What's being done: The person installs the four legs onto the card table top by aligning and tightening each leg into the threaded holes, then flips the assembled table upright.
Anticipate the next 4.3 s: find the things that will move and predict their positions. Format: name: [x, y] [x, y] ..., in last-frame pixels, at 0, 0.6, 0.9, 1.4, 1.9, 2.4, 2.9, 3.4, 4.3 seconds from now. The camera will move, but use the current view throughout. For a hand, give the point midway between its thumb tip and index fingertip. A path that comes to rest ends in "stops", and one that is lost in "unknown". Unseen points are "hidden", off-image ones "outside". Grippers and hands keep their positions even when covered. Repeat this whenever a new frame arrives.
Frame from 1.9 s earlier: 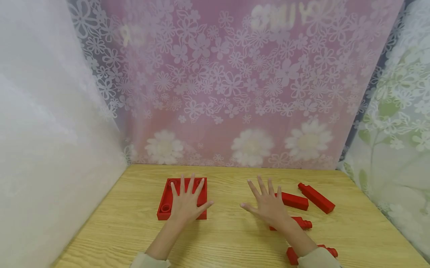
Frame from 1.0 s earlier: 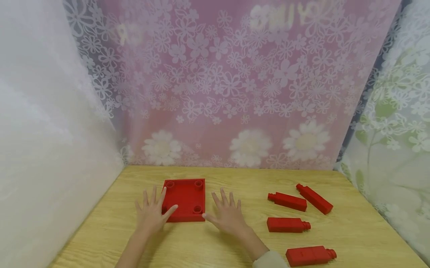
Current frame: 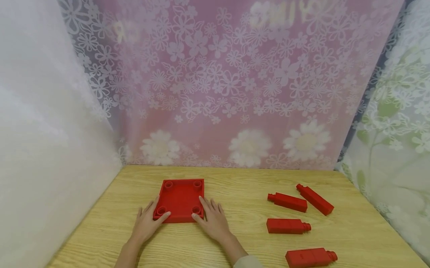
red square table top: [180, 200] [184, 202] [186, 203] [189, 206] [193, 208] [197, 209] [199, 210] [202, 211] [206, 212]
left hand: [169, 203] [173, 205] [175, 206] [178, 209] [182, 210] [185, 211] [187, 212] [190, 213] [194, 215]
right hand: [201, 205] [204, 206] [206, 208] [210, 211] unknown

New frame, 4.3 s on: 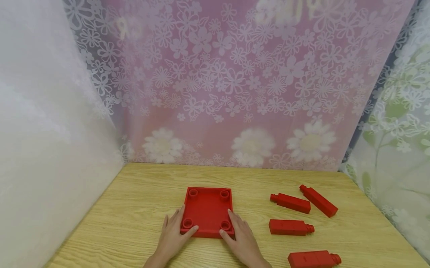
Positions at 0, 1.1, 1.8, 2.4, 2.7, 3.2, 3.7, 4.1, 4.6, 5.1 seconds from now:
red square table top: [208, 212] [220, 214] [227, 215] [232, 215] stops
left hand: [196, 214] [208, 217] [215, 217] [220, 217] [220, 217] [217, 216] stops

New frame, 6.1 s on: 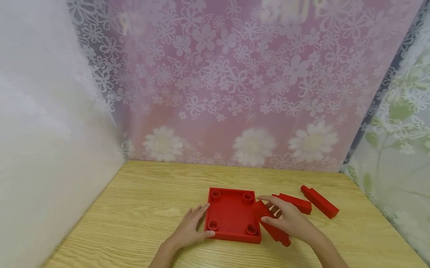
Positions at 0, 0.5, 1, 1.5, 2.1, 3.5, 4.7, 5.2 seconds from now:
red table leg: [271, 223] [251, 206] [235, 189] [226, 179] [219, 177] [215, 183] stops
right hand: [263, 208] [248, 192] [236, 178] [230, 168] [225, 167] [219, 173] [220, 171] [219, 169]

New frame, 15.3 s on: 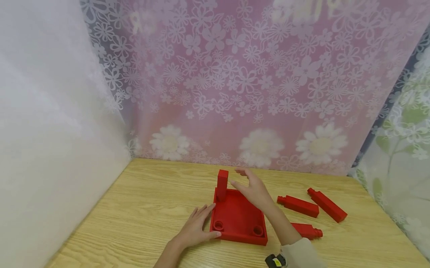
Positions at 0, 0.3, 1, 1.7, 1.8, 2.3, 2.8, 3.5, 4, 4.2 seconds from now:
red table leg: [300, 231] [300, 231] [300, 231] [297, 230] [296, 230] [287, 218] [273, 206] [262, 190] [260, 180] [258, 178]
right hand: [237, 176] [259, 193] [287, 226] [289, 228] [288, 226] [282, 212] [270, 200] [262, 182] [263, 172] [263, 170]

